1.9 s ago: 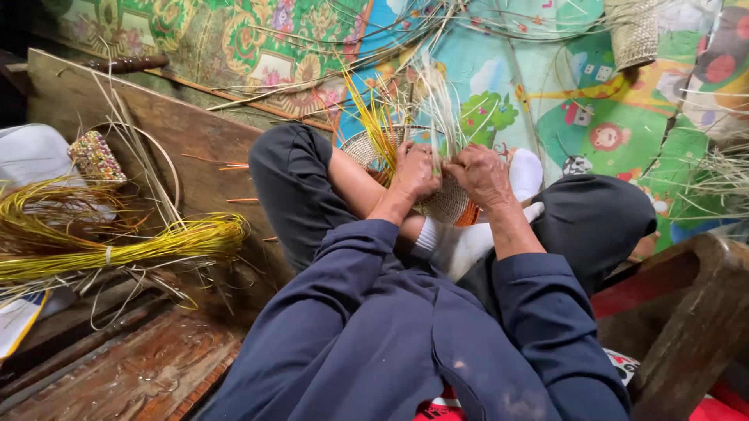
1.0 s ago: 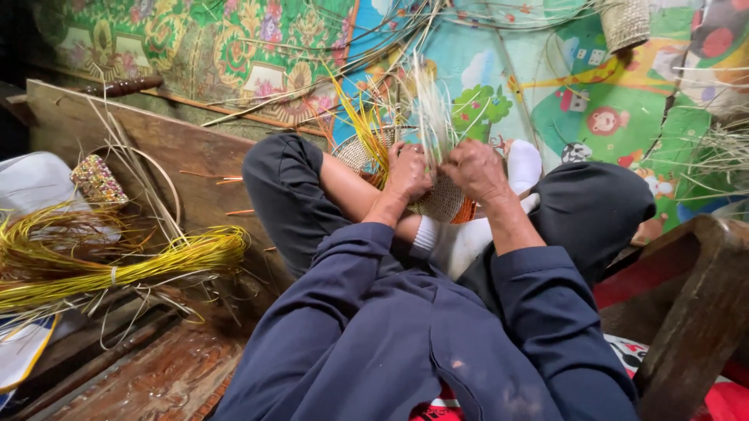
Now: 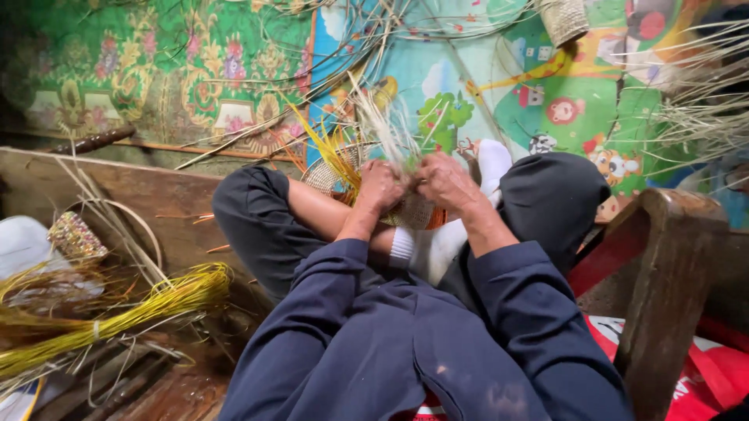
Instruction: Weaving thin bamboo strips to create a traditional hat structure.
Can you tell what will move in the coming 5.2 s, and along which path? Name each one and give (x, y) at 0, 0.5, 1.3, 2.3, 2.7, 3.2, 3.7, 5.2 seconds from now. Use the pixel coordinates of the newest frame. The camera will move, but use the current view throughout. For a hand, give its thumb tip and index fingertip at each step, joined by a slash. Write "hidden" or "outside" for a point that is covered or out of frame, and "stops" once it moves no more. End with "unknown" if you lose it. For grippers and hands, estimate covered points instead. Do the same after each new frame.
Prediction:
right hand: (418, 183)/(419, 184) (417, 178)/(420, 179) (416, 168)/(421, 170) (421, 173)/(426, 175) (418, 172)/(427, 172) (414, 161)/(427, 164) (429, 178)/(430, 176) (425, 171)/(432, 170)

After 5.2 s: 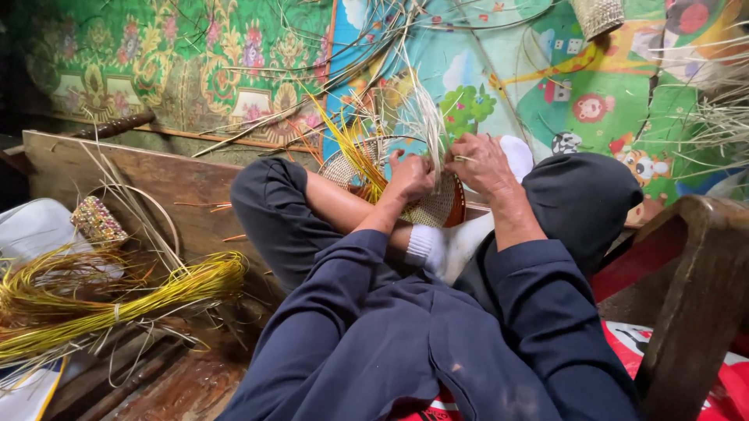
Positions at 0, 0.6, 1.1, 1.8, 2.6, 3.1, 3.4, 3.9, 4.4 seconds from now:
left hand: (437, 175)/(430, 178) (435, 162)/(428, 176) (436, 170)/(428, 170) (442, 170)/(428, 171) (445, 164)/(433, 176) (435, 170)/(427, 167) (438, 169)/(433, 166) (443, 169)/(433, 163) (439, 169)/(434, 171)
right hand: (443, 166)/(450, 164) (443, 167)/(446, 169) (450, 149)/(455, 156) (444, 146)/(451, 154) (451, 166)/(446, 161) (458, 149)/(454, 149) (449, 161)/(447, 160) (455, 162)/(448, 161) (453, 146)/(448, 151)

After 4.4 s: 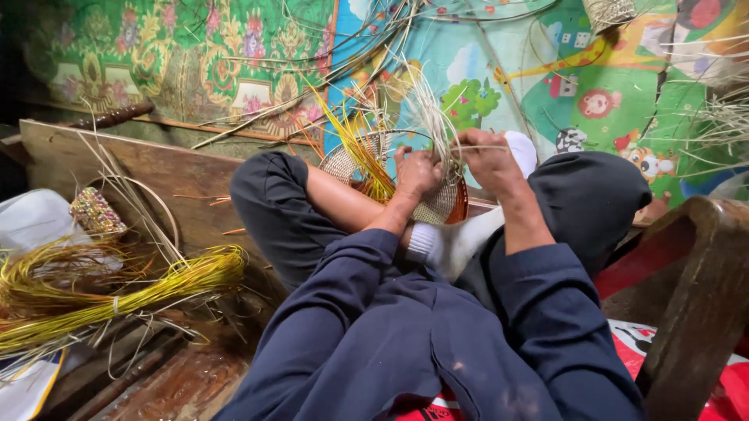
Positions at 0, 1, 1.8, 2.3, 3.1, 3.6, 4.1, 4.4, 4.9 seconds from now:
left hand: (441, 166)/(436, 168) (450, 143)/(439, 141) (410, 87)/(405, 96) (388, 40)/(385, 41) (451, 141)/(462, 131) (445, 162)/(455, 142) (435, 86)/(442, 90) (470, 94)/(468, 68) (470, 142)/(448, 164)
right hand: (457, 144)/(451, 149) (451, 158)/(466, 143) (530, 213)/(481, 241) (496, 304)/(485, 306) (517, 224)/(504, 215) (455, 124)/(451, 127) (454, 160)/(453, 156) (457, 152)/(458, 161) (459, 153)/(460, 164)

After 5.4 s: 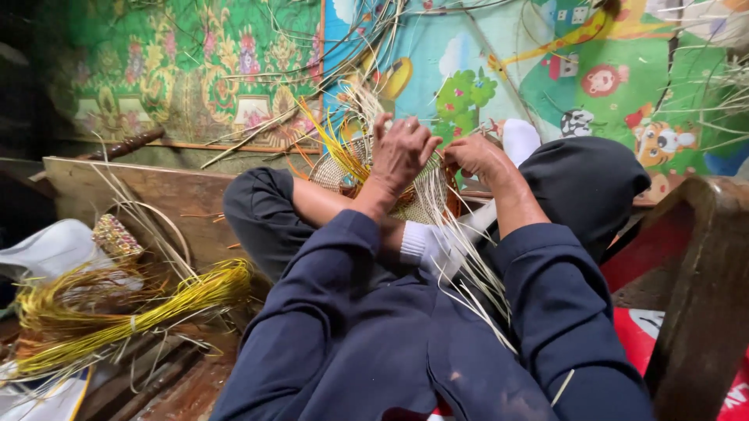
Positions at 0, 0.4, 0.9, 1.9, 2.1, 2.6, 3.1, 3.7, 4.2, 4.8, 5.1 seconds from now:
left hand: (441, 138)/(421, 143) (440, 151)/(431, 151) (441, 157)/(431, 162) (450, 143)/(438, 140) (440, 145)/(424, 148) (481, 133)/(487, 137) (445, 135)/(439, 144) (471, 142)/(467, 148) (447, 144)/(439, 155) (438, 156)/(429, 161) (494, 149)/(508, 146)

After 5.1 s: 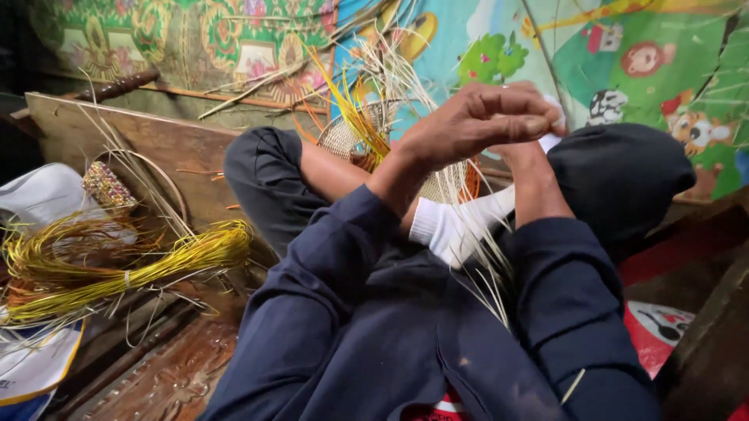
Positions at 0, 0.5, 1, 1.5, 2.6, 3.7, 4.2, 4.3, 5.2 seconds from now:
left hand: (533, 123)/(549, 120) (479, 106)/(453, 131) (464, 131)/(444, 140) (305, 108)/(283, 96) (425, 162)/(428, 160) (262, 140)/(260, 135) (258, 188)/(263, 188) (242, 179)/(249, 180) (429, 155)/(425, 150)
right hand: (473, 136)/(465, 135) (468, 119)/(469, 137) (467, 134)/(459, 140) (462, 141)/(463, 139) (465, 141)/(466, 135) (471, 138)/(474, 137) (465, 137)/(466, 134) (464, 138)/(466, 134) (456, 155)/(459, 139)

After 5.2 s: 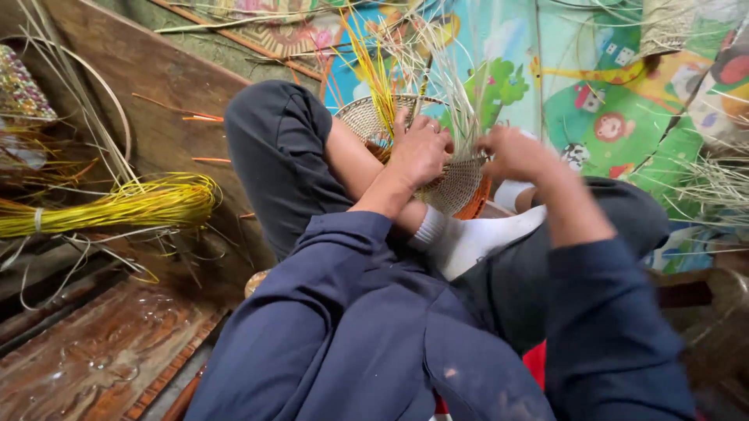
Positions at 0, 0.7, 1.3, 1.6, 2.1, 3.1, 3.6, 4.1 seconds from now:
left hand: (449, 157)/(445, 150) (448, 163)/(450, 151) (454, 155)/(448, 150) (457, 164)/(449, 149) (454, 156)/(456, 152) (462, 155)/(453, 152) (464, 144)/(457, 156) (460, 155)/(449, 151)
right hand: (480, 166)/(485, 151) (459, 153)/(474, 158) (464, 166)/(467, 165) (464, 162)/(469, 167) (465, 157)/(481, 162) (473, 160)/(476, 162) (473, 136)/(487, 147) (472, 157)/(477, 159)

